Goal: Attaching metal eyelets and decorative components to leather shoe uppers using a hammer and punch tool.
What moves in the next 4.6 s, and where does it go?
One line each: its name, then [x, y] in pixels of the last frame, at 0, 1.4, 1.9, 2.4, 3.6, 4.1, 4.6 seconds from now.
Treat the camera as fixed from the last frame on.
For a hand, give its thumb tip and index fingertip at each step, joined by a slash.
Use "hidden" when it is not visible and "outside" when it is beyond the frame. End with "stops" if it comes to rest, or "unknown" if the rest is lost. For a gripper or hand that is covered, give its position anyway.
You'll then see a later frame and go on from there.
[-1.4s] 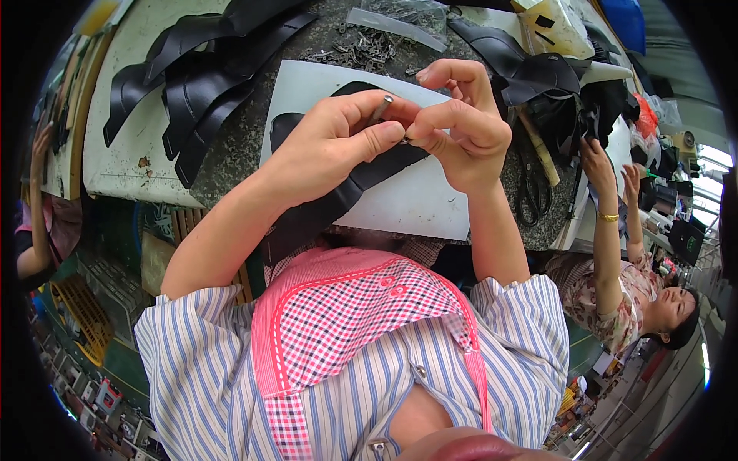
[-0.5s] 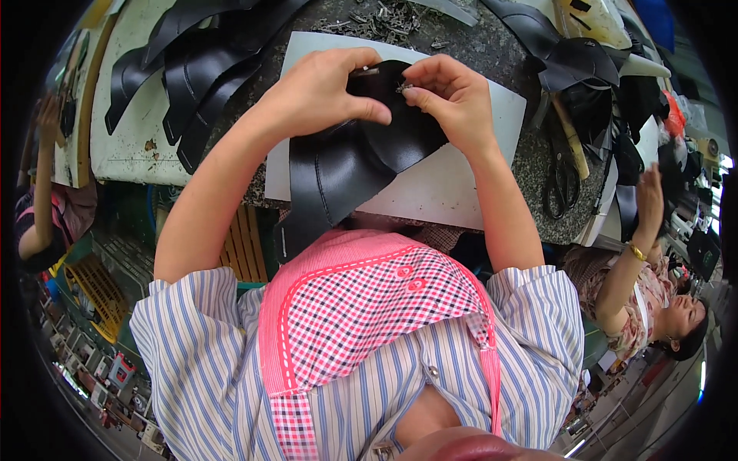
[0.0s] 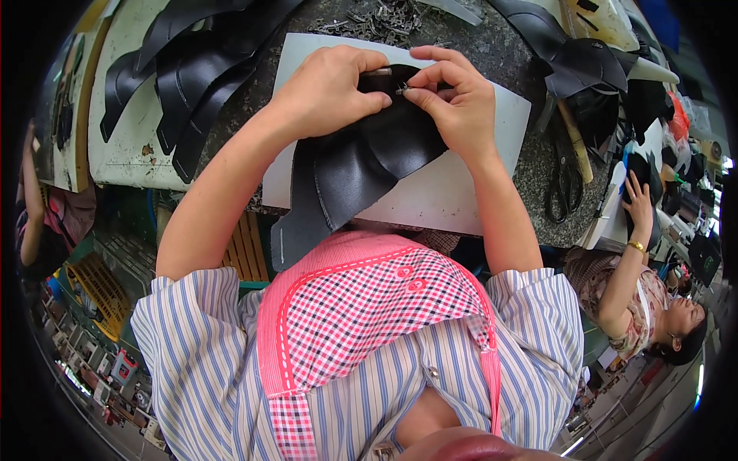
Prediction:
black leather shoe upper: [360, 152] [384, 166] [382, 179] [399, 188] [560, 36] [572, 47] [572, 47]
black leather shoe upper: [196, 9] [196, 9] [196, 9] [196, 9] [208, 5] [373, 115] [406, 153]
metal punch tool: [376, 73] hidden hidden [413, 161] hidden hidden [413, 80]
left hand: [386, 100]/[378, 80] [412, 132]/[416, 105] [418, 130]/[419, 111] [406, 137]/[420, 145] [237, 22]/outside [358, 188]/[381, 143] [464, 98]/[462, 74]
right hand: [413, 91]/[418, 83] [422, 118]/[436, 109] [430, 127]/[444, 122] [445, 147]/[457, 141] [572, 22]/[583, 7] [453, 48]/[452, 39] [495, 89]/[491, 69]

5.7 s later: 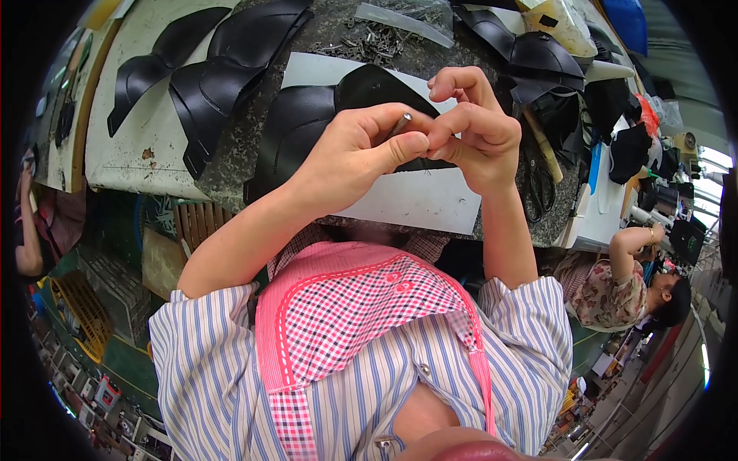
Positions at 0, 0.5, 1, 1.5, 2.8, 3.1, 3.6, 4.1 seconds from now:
black leather shoe upper: [329, 113] [329, 113] [348, 150] [354, 143] [362, 158] [363, 162] [393, 168] [384, 173]
metal punch tool: [399, 124] [361, 111] [362, 80] [364, 83] [363, 94] [370, 104] [396, 131] [379, 122]
small metal fitting: [429, 150] [401, 129] [396, 104] [395, 106] [412, 122] [411, 128] [414, 146] [409, 136]
left hand: [428, 136]/[436, 128] [397, 128]/[390, 121] [372, 115]/[369, 84] [375, 116]/[377, 99] [380, 135]/[390, 111] [374, 130]/[388, 113] [382, 143]/[402, 129] [400, 149]/[394, 128]
right hand: [422, 157]/[436, 142] [397, 137]/[406, 130] [398, 110]/[404, 102] [398, 117]/[405, 106] [412, 125]/[429, 107] [418, 127]/[430, 117] [421, 148]/[419, 116] [413, 142]/[416, 127]

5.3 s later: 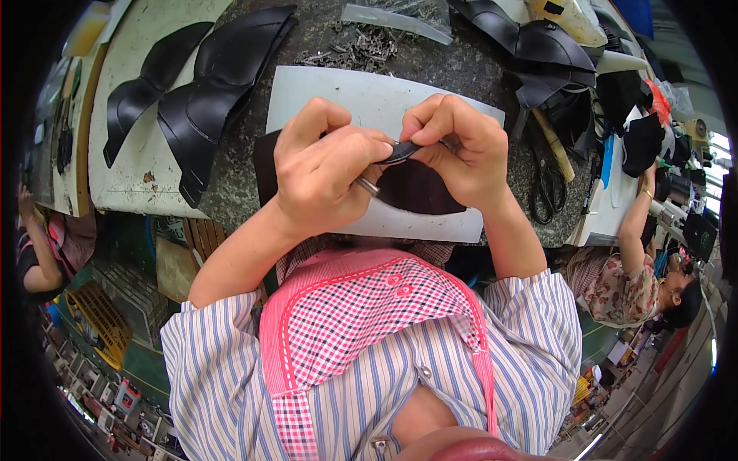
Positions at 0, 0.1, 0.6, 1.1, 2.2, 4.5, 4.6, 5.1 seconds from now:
black leather shoe upper: [398, 184] [393, 175] [530, 38] [532, 44] stops
black leather shoe upper: [214, 88] [214, 88] [227, 51] [262, 70] [298, 136] [336, 158] [336, 158] [347, 168]
metal punch tool: [367, 186] [360, 167] [296, 141] [254, 125] [355, 128] [349, 86] [348, 88] [359, 117]
small metal fitting: hidden hidden hidden hidden [404, 117] [382, 112] [381, 113] [380, 124]
left hand: [373, 160]/[381, 153] [370, 143]/[379, 122] [237, 92]/[233, 66] [274, 111]/[272, 90] [395, 127]/[395, 118] [365, 124]/[366, 98] [365, 127]/[366, 98] [363, 135]/[368, 113]
right hand: [406, 160]/[424, 146] [413, 126]/[431, 116] [555, 29]/[566, 18] [396, 55]/[399, 43] [414, 119]/[420, 108] [384, 117]/[392, 107] [386, 117]/[392, 109] [382, 128]/[384, 108]

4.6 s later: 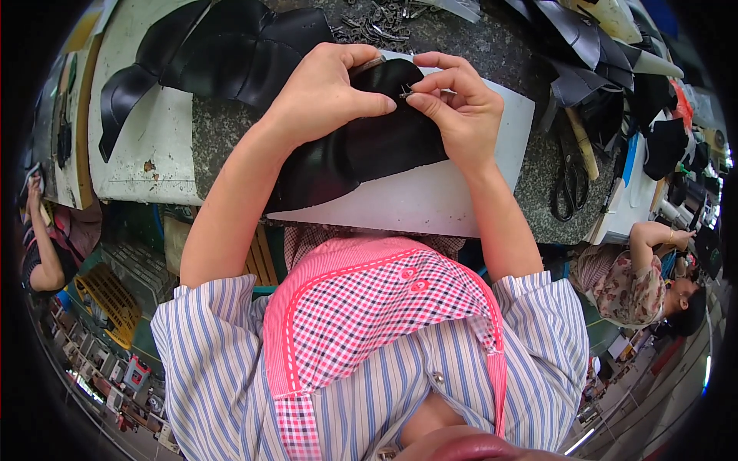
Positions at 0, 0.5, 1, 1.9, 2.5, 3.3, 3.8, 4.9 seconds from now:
black leather shoe upper: [355, 144] [368, 157] [365, 165] [389, 162] [580, 33] [602, 56] stops
black leather shoe upper: [240, 55] [240, 55] [240, 55] [240, 55] [248, 32] [410, 155] stops
metal punch tool: [369, 65] [381, 98] [367, 100] [368, 154] [381, 109] [401, 45] [421, 71] [413, 109]
small metal fitting: [406, 93] [404, 106] [401, 113] hidden hidden hidden hidden hidden
small metal fitting: hidden hidden hidden hidden hidden [459, 37] [460, 79] [453, 142]
left hand: [388, 108]/[389, 76] [385, 118]/[392, 94] [386, 128]/[383, 105] [376, 133]/[388, 123] [255, 74]/[262, 41] [444, 64]/[428, 45] [441, 90]/[435, 83] [454, 137]/[449, 132]
right hand: [411, 99]/[419, 90] [407, 111]/[410, 88] [402, 121]/[410, 109] [411, 139]/[431, 129] [592, 13]/[608, 7] [481, 26]/[463, 20] [474, 89]/[470, 64] [448, 145]/[459, 134]

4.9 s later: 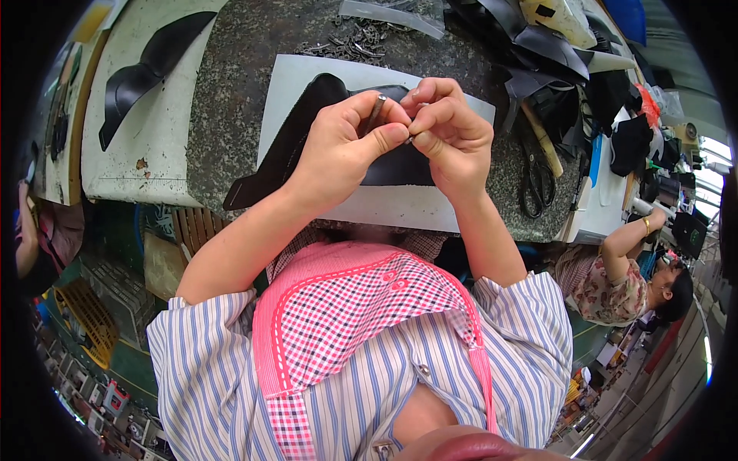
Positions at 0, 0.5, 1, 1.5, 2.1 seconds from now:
black leather shoe upper: [317, 133] [354, 157] [348, 177] [351, 177] [374, 180]
metal punch tool: [375, 112] [364, 114] [357, 115] [356, 119] [373, 151]
small metal fitting: [409, 138] [403, 117] [386, 142] [390, 140] hidden
left hand: [410, 133]/[406, 131] [369, 122]/[378, 95] [373, 139]/[371, 129] [372, 144]/[370, 124] [384, 152]/[392, 134]
right hand: [406, 141]/[415, 131] [406, 124]/[413, 115] [393, 146]/[401, 137] [396, 143]/[405, 137] [401, 147]/[405, 136]

